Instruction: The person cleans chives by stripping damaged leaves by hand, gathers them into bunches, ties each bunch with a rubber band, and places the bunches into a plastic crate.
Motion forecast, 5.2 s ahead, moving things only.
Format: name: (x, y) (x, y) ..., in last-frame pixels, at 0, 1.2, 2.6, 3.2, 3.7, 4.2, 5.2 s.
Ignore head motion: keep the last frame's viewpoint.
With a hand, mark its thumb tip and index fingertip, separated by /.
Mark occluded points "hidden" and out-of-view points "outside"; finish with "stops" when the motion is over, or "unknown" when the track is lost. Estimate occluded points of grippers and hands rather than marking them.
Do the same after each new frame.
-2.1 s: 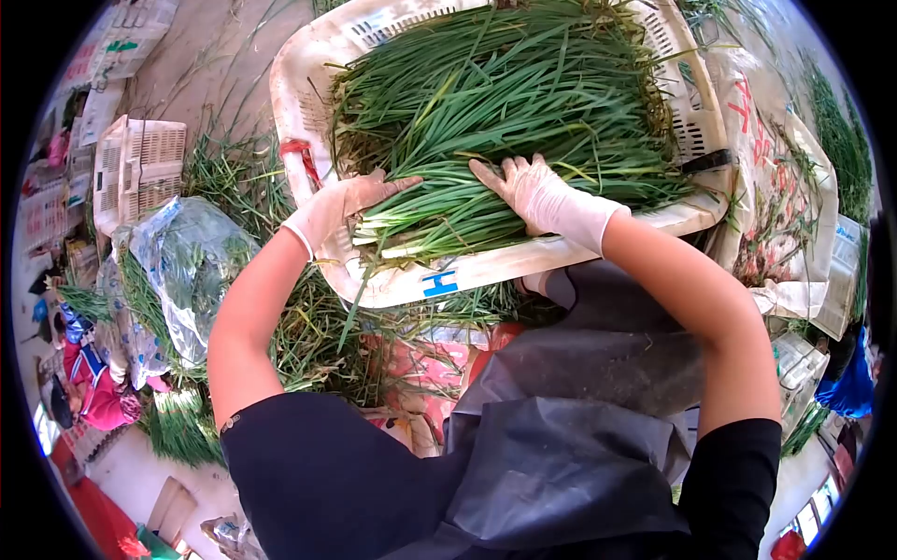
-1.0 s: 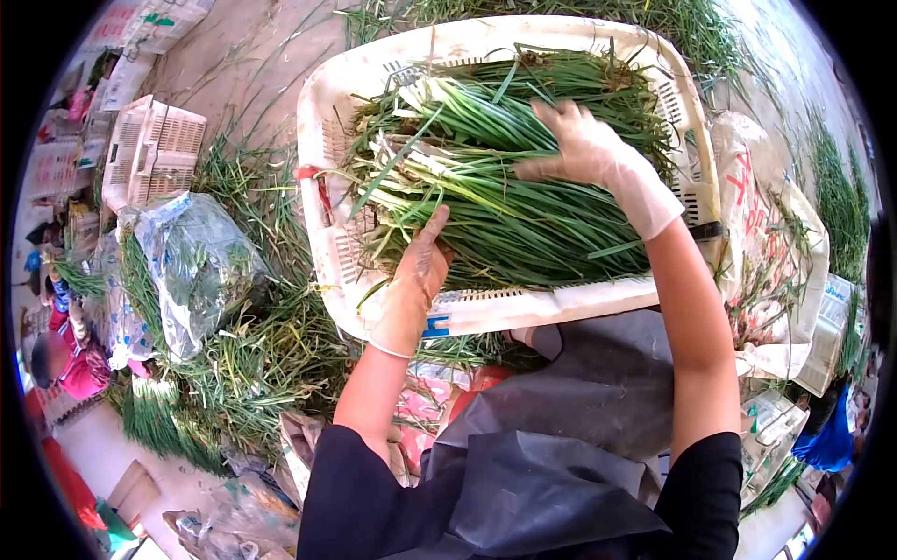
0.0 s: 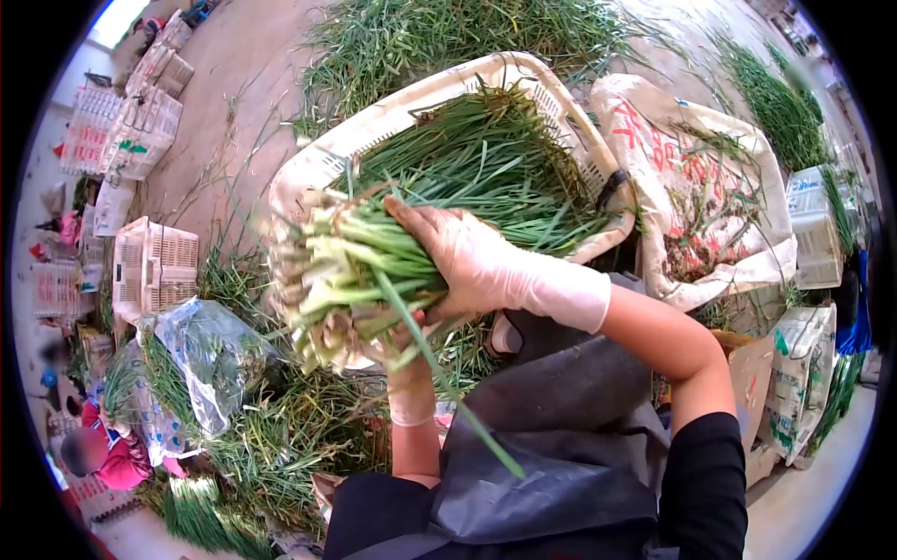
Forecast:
large bundle of chives: (392, 259) (703, 212) (724, 221) stops
handful of chives: hidden hidden (416, 164) (438, 175) (746, 101) (735, 230) (728, 266)
left hand: (433, 304)/(398, 267) (728, 284)/(762, 276) (387, 205)/(392, 190) (376, 217)/(370, 184) (456, 242)/(452, 208) (551, 305)/(553, 304) (612, 372)/(625, 371)
right hand: (430, 316)/(399, 192) (754, 305)/(754, 287) (479, 143)/(436, 108) (524, 180)/(520, 155) (766, 152)/(780, 118) (731, 283)/(745, 277) (732, 310)/(728, 310)

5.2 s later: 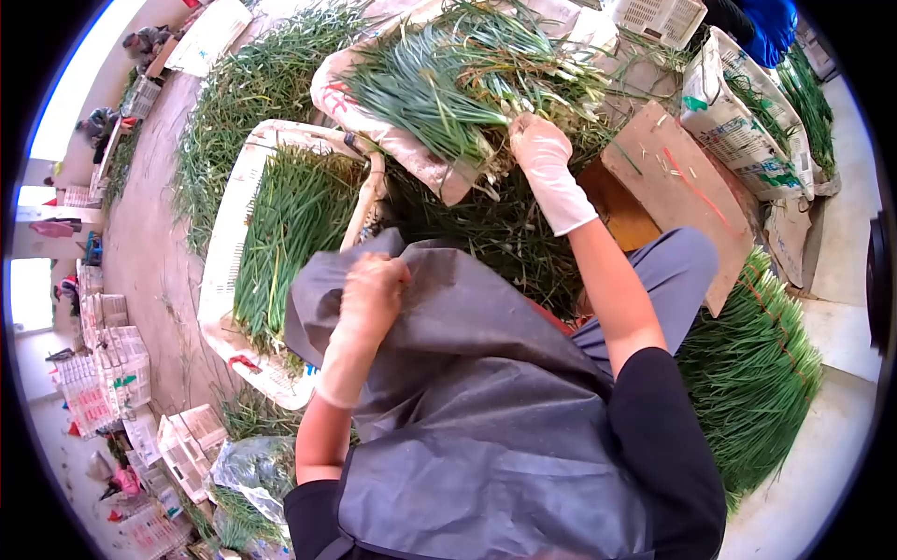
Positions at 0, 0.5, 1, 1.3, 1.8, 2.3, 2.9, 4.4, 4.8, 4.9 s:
small bunch of chives: hidden (459, 201) (390, 210) (417, 201) (388, 219) (405, 214) (369, 207) (403, 199) (413, 190) (405, 194)
left hand: (392, 281)/(401, 272) (465, 229)/(468, 228) (399, 220)/(401, 216) (438, 226)/(441, 224) (406, 219)/(416, 214) (427, 222)/(438, 215) (401, 209)/(407, 207) (423, 205)/(430, 202) (437, 210)/(443, 207) (433, 210)/(432, 209)
right hand: (513, 125)/(519, 128) (488, 251)/(495, 241) (516, 249)/(518, 249) (443, 236)/(444, 238) (494, 243)/(494, 251) (442, 230)/(441, 226) (483, 150)/(494, 140) (500, 214)/(502, 217) (456, 223)/(458, 225) (457, 224)/(465, 227)

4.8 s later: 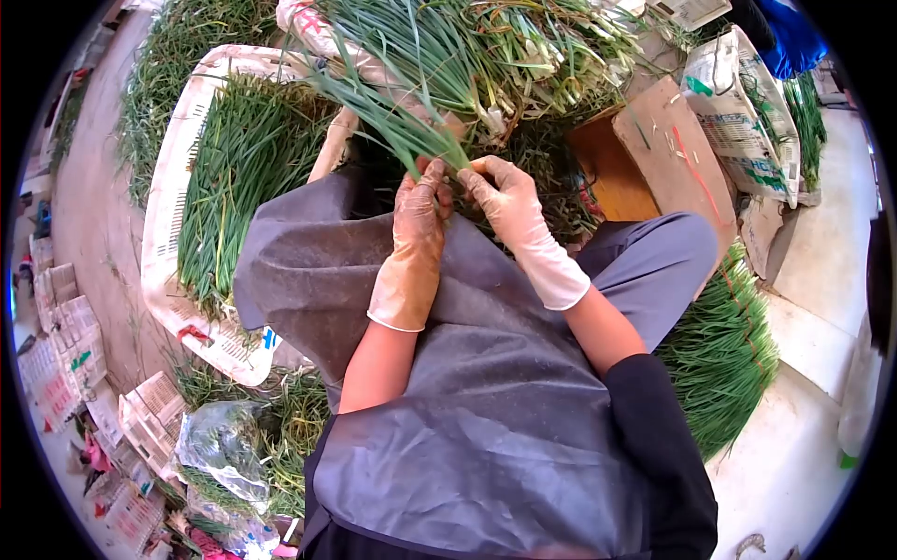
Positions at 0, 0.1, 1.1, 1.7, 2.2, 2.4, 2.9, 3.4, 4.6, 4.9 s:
small bunch of chives: (406, 133) (398, 138) (324, 172) (338, 155) (398, 152) (367, 159) (338, 154) (398, 153) (423, 189) (347, 201)
left hand: (437, 160)/(441, 157) (432, 161)/(428, 158) (366, 162)/(376, 154) (391, 158)/(399, 156) (444, 168)/(441, 165) (407, 159)/(408, 161) (370, 162)/(375, 167) (426, 174)/(439, 174) (460, 213)/(459, 222) (387, 204)/(384, 196)
right hand: (461, 179)/(461, 181) (465, 183)/(474, 187) (509, 212)/(521, 214) (488, 118)/(495, 108) (464, 175)/(464, 182) (508, 189)/(507, 196) (498, 160)/(506, 135) (458, 187)/(451, 196) (477, 215)/(474, 224) (527, 221)/(528, 211)

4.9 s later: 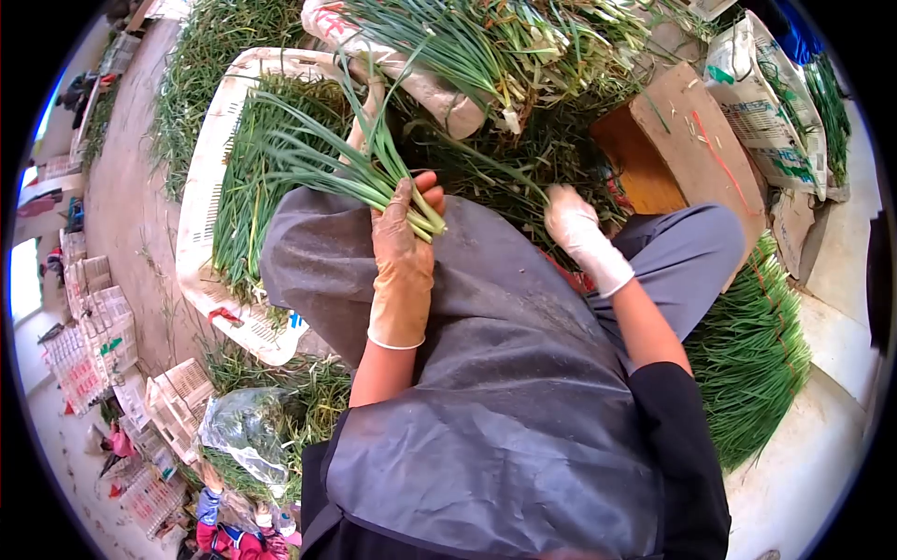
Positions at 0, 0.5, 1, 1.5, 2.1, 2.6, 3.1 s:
small bunch of chives: (367, 179) (316, 252) (328, 199) (408, 153) (398, 147) (415, 150) (405, 142)
left hand: (404, 181)/(402, 175) (322, 262)/(338, 256) (363, 221)/(365, 191) (439, 156)/(438, 147) (432, 146)/(427, 143) (447, 160)/(433, 152) (449, 152)/(452, 159)
right hand: (548, 205)/(550, 195) (562, 95)/(536, 69) (416, 217)/(420, 194) (491, 157)/(474, 162) (505, 152)/(503, 144) (486, 184)/(494, 185) (491, 169)/(505, 170)

